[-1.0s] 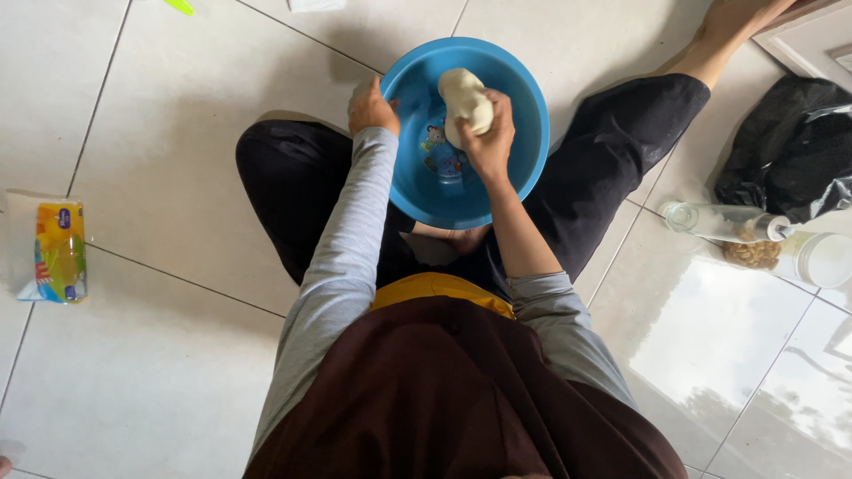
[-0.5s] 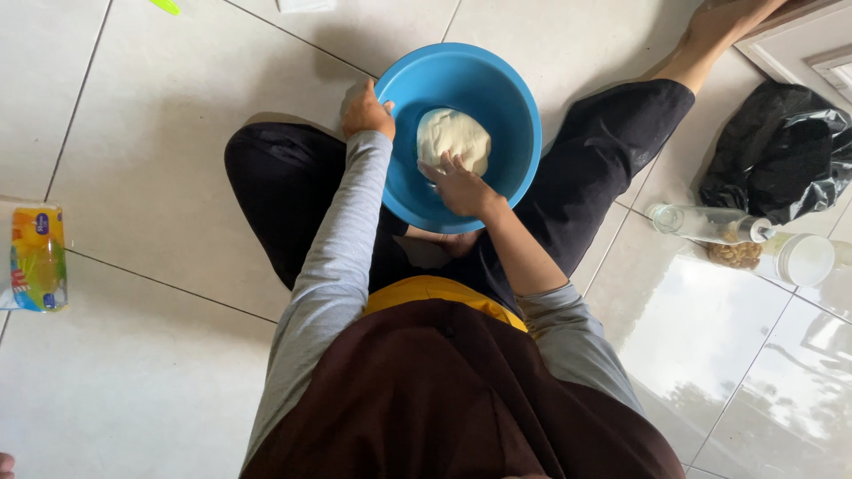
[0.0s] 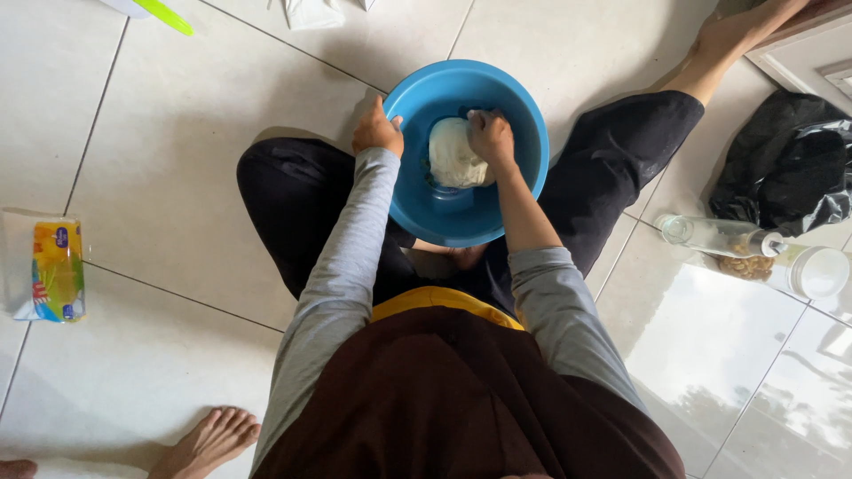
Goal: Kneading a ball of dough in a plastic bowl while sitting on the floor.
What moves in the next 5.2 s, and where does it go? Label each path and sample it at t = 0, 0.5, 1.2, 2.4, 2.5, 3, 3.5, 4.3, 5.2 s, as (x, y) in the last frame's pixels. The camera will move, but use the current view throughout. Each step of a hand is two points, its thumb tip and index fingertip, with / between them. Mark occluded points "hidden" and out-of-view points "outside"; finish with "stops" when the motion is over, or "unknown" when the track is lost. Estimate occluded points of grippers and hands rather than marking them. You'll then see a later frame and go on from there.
white dough ball: (458, 153) (450, 200) (460, 182) (458, 190) (455, 192) (438, 186) (441, 172) (446, 196) (448, 178)
left hand: (397, 117)/(377, 98) (406, 113)/(388, 92) (417, 110)/(398, 94) stops
right hand: (470, 114)/(474, 123) (429, 189)/(431, 173) (425, 160)/(431, 164) (489, 194)/(487, 161) (484, 199)/(483, 164) (394, 200)/(411, 200) (407, 163)/(419, 159) (442, 179)/(453, 169) (416, 168)/(430, 162)

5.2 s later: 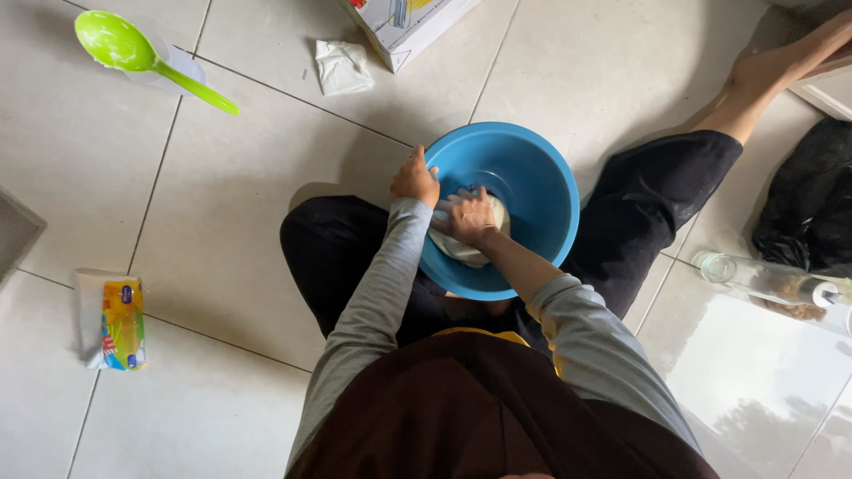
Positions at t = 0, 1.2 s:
white dough ball: (470, 228) (510, 247)
right hand: (439, 219)/(452, 212) (546, 208)/(535, 225)

